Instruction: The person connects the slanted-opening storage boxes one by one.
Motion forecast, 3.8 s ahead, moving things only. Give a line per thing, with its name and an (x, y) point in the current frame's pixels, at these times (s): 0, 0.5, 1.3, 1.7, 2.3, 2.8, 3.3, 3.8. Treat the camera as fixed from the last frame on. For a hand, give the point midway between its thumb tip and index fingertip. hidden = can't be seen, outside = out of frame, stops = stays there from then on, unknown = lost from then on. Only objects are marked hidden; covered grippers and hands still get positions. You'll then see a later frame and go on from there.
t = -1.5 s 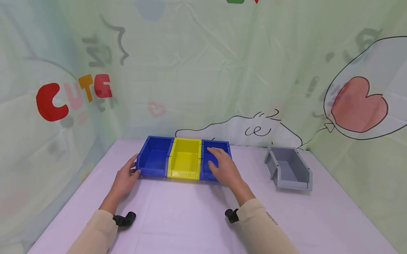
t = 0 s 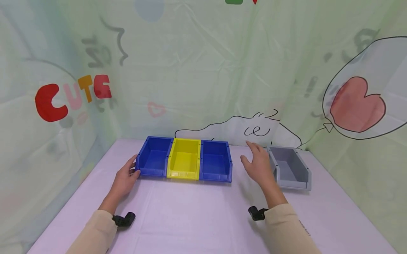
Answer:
gray slanted-opening storage box: (290, 168) (290, 168) (290, 168) (290, 168) (288, 167) (283, 169) (281, 167) (275, 162)
right hand: (254, 148) (270, 148) (296, 152) (305, 158) (313, 166) (311, 169) (310, 168) (303, 163)

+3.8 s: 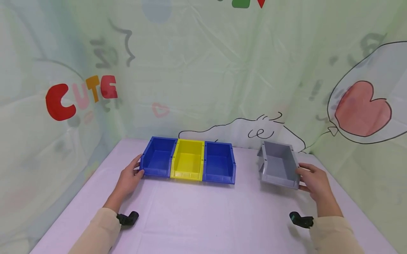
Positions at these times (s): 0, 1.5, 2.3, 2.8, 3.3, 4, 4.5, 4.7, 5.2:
gray slanted-opening storage box: (279, 164) (254, 155) stops
right hand: (307, 166) (280, 156) (281, 157) (280, 157) (278, 156) (272, 152) (260, 149) (256, 151) (244, 158)

